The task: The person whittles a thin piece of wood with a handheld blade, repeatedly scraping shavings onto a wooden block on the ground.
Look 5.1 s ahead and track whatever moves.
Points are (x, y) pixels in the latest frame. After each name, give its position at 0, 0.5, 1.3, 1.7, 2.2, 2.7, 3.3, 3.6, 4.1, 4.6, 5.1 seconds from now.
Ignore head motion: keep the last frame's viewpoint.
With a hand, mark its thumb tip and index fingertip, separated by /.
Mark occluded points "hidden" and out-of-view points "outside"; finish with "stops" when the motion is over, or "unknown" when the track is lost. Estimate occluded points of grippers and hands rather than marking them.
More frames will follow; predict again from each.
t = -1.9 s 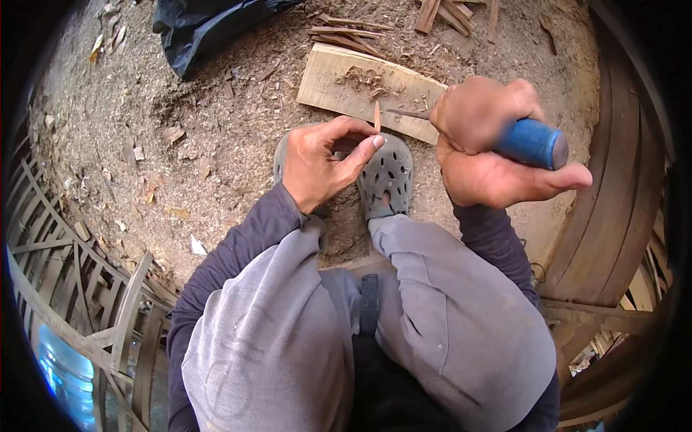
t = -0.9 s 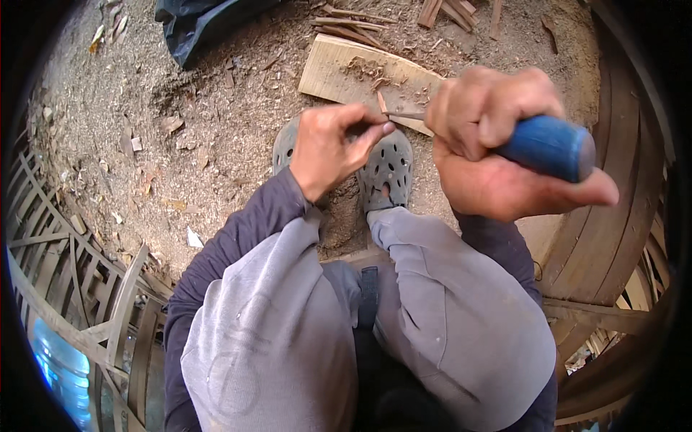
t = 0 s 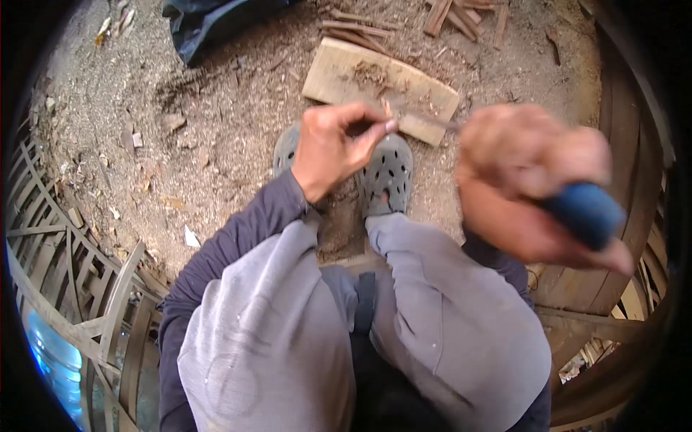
blue-handled chisel: (573, 207) (518, 133) (501, 141) (439, 164) (421, 145) (481, 204) (431, 184) (486, 165) (552, 221) (482, 161) (460, 164)
thin wooden stick: (388, 110) (376, 110) (379, 112) (375, 117) (381, 116) (381, 118) (376, 117) (378, 114) (377, 115) (373, 116) (380, 118)
left hand: (391, 123)/(384, 119) (381, 125)/(376, 120) (381, 129)/(375, 123) (375, 131)/(371, 124) (379, 130)/(371, 124) (381, 136)/(372, 130) (377, 130)/(372, 125) (378, 134)/(373, 128) (382, 140)/(378, 133) (386, 143)/(382, 134) (388, 146)/(384, 139)
right hand: (555, 235)/(452, 138) (610, 221)/(499, 121) (566, 223)/(468, 122) (476, 229)/(417, 151) (454, 201)/(403, 132) (489, 237)/(441, 166) (396, 180)/(401, 159) (522, 224)/(455, 140) (580, 281)/(500, 197) (580, 249)/(471, 166) (522, 231)/(422, 151)

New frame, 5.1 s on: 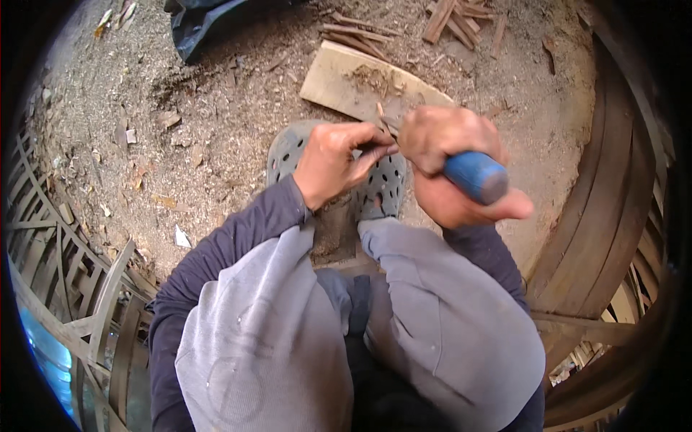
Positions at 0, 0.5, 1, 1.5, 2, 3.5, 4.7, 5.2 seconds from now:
blue-handled chisel: (468, 171) (433, 151) (527, 168) (526, 160) (538, 158) (511, 166) (544, 147) (545, 185)
thin wooden stick: (383, 119) (387, 115) (379, 116) (376, 112) (377, 115) (377, 106) (373, 108) (383, 105)
left hand: (390, 147)/(386, 140) (391, 136)/(385, 127) (380, 139)/(374, 133) (379, 140)/(374, 131) (372, 135)/(366, 130) (379, 121)/(371, 123) (374, 121)/(368, 122) (381, 118)/(374, 120)
right hand: (528, 240)/(428, 155) (457, 226)/(414, 138) (583, 240)/(501, 155) (583, 230)/(500, 146) (593, 223)/(512, 143) (586, 281)/(531, 146) (599, 252)/(548, 132) (567, 289)/(514, 148)

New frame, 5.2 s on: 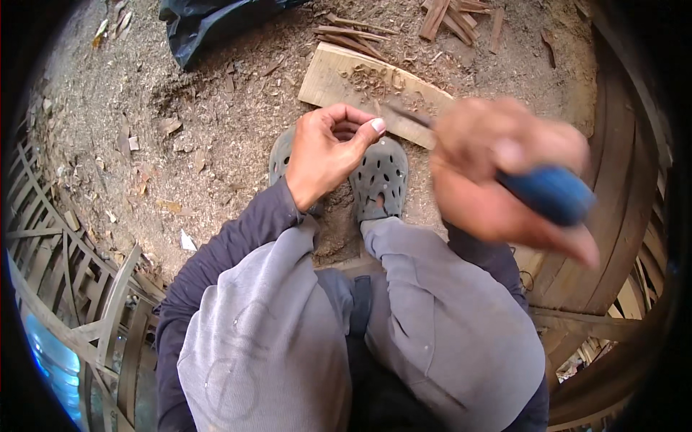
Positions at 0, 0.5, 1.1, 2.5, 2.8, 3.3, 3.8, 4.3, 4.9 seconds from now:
blue-handled chisel: (535, 188) (533, 208) (543, 199) (486, 172) (516, 172) (452, 153) (521, 151) (486, 128) (468, 124)
left hand: (376, 124)/(370, 126) (380, 121)/(374, 123) (374, 124)/(366, 124) (380, 130)/(379, 120) (372, 132)/(372, 123) (377, 128)/(376, 119) (363, 141)/(364, 129) (315, 112)/(324, 103) (328, 119)/(339, 108)
right hand: (562, 291)/(502, 152) (551, 289)/(489, 153) (570, 296)/(525, 160) (542, 272)/(465, 148) (578, 257)/(485, 150) (489, 231)/(418, 131) (573, 230)/(502, 128) (462, 118)/(461, 103) (433, 103)/(431, 108)

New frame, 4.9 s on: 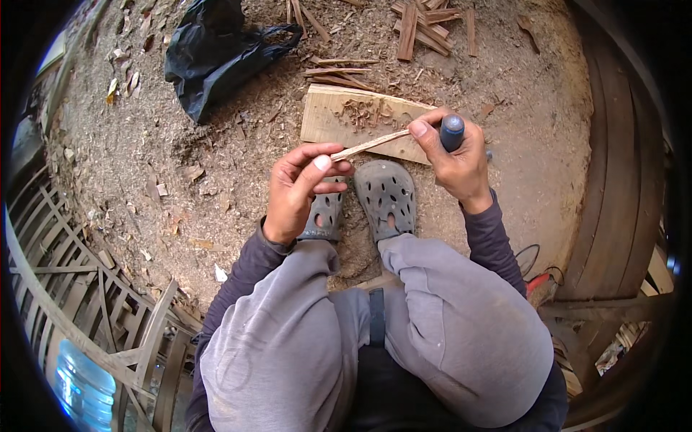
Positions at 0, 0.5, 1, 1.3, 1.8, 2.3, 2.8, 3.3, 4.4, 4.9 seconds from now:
blue-handled chisel: (451, 136) (483, 126) (490, 152) (509, 160) (447, 197) (436, 178) (416, 181) (409, 162) (488, 162) (440, 177)
thin wooden stick: (369, 145) (368, 158) (377, 161) stops
left hand: (327, 155)/(337, 143) (356, 174)/(352, 167) (376, 184)/(373, 174) (379, 178)/(376, 170) (390, 172)/(385, 169) (385, 171)/(379, 166) (380, 160)/(376, 156) (381, 168)/(375, 164) (377, 175)/(370, 174) (386, 172)/(380, 169)
right hand: (414, 124)/(416, 129) (448, 108)/(443, 96) (549, 157)/(480, 117) (575, 177)/(496, 146) (527, 264)/(446, 207) (515, 216)/(416, 170) (529, 234)/(424, 182) (468, 194)/(392, 154) (571, 208)/(474, 156) (480, 199)/(405, 155)

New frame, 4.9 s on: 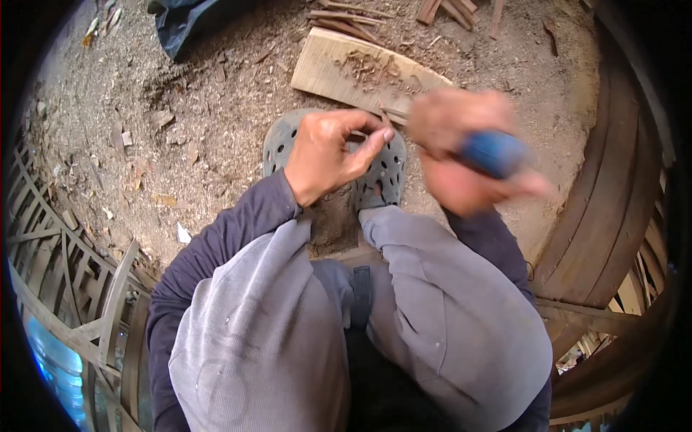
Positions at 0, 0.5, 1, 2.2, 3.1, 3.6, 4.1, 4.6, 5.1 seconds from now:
blue-handled chisel: (484, 150) (457, 130) (489, 146) (525, 200) (480, 96) (496, 105) (491, 108) (485, 103) (535, 131)
thin wooden stick: (386, 120) (388, 117) (390, 118) (374, 112) (388, 103) (380, 91) (396, 91) (390, 98) (383, 120)
left hand: (390, 133)/(381, 129) (390, 127)/(382, 123) (388, 135)/(386, 129) (361, 136)/(366, 127) (333, 102)/(345, 95) (333, 99)/(345, 103) (340, 99)/(347, 101) (342, 123)/(346, 109) (374, 135)/(371, 125)
right hand: (538, 189)/(435, 115) (530, 188)/(437, 118) (551, 216)/(438, 136) (538, 256)/(499, 169) (438, 73)/(448, 103) (463, 77)/(445, 78) (450, 82)/(438, 77) (457, 77)/(449, 75) (581, 142)/(519, 89)

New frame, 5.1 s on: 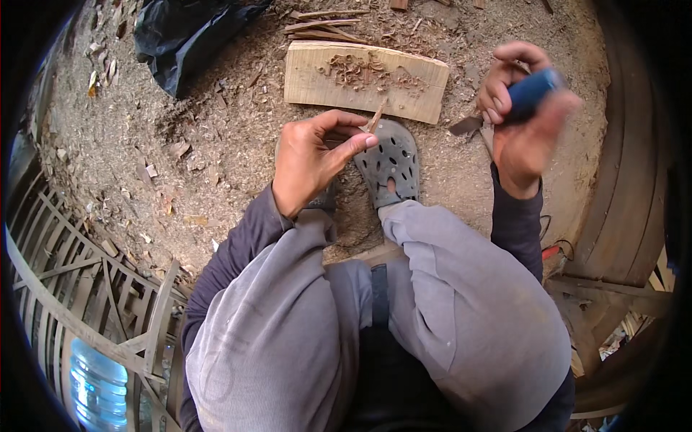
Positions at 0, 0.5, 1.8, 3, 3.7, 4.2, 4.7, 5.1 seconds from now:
blue-handled chisel: (521, 98) (595, 169) (546, 217) (525, 162) (499, 152) (448, 196) (453, 177) (525, 157)
thin wooden stick: (375, 118) (389, 113) stops
left hand: (369, 135)/(366, 125) (394, 132)/(388, 128) (399, 126)/(391, 125) (391, 131)/(385, 124) (397, 137)/(388, 128) (398, 127)/(388, 120) (398, 125)/(390, 120) (394, 123)/(384, 120)
right hand: (576, 99)/(495, 54) (643, 221)/(549, 146) (518, 182)/(433, 150) (598, 229)/(490, 147) (597, 203)/(477, 151) (530, 253)/(436, 181) (552, 237)/(449, 164) (589, 190)/(466, 134)

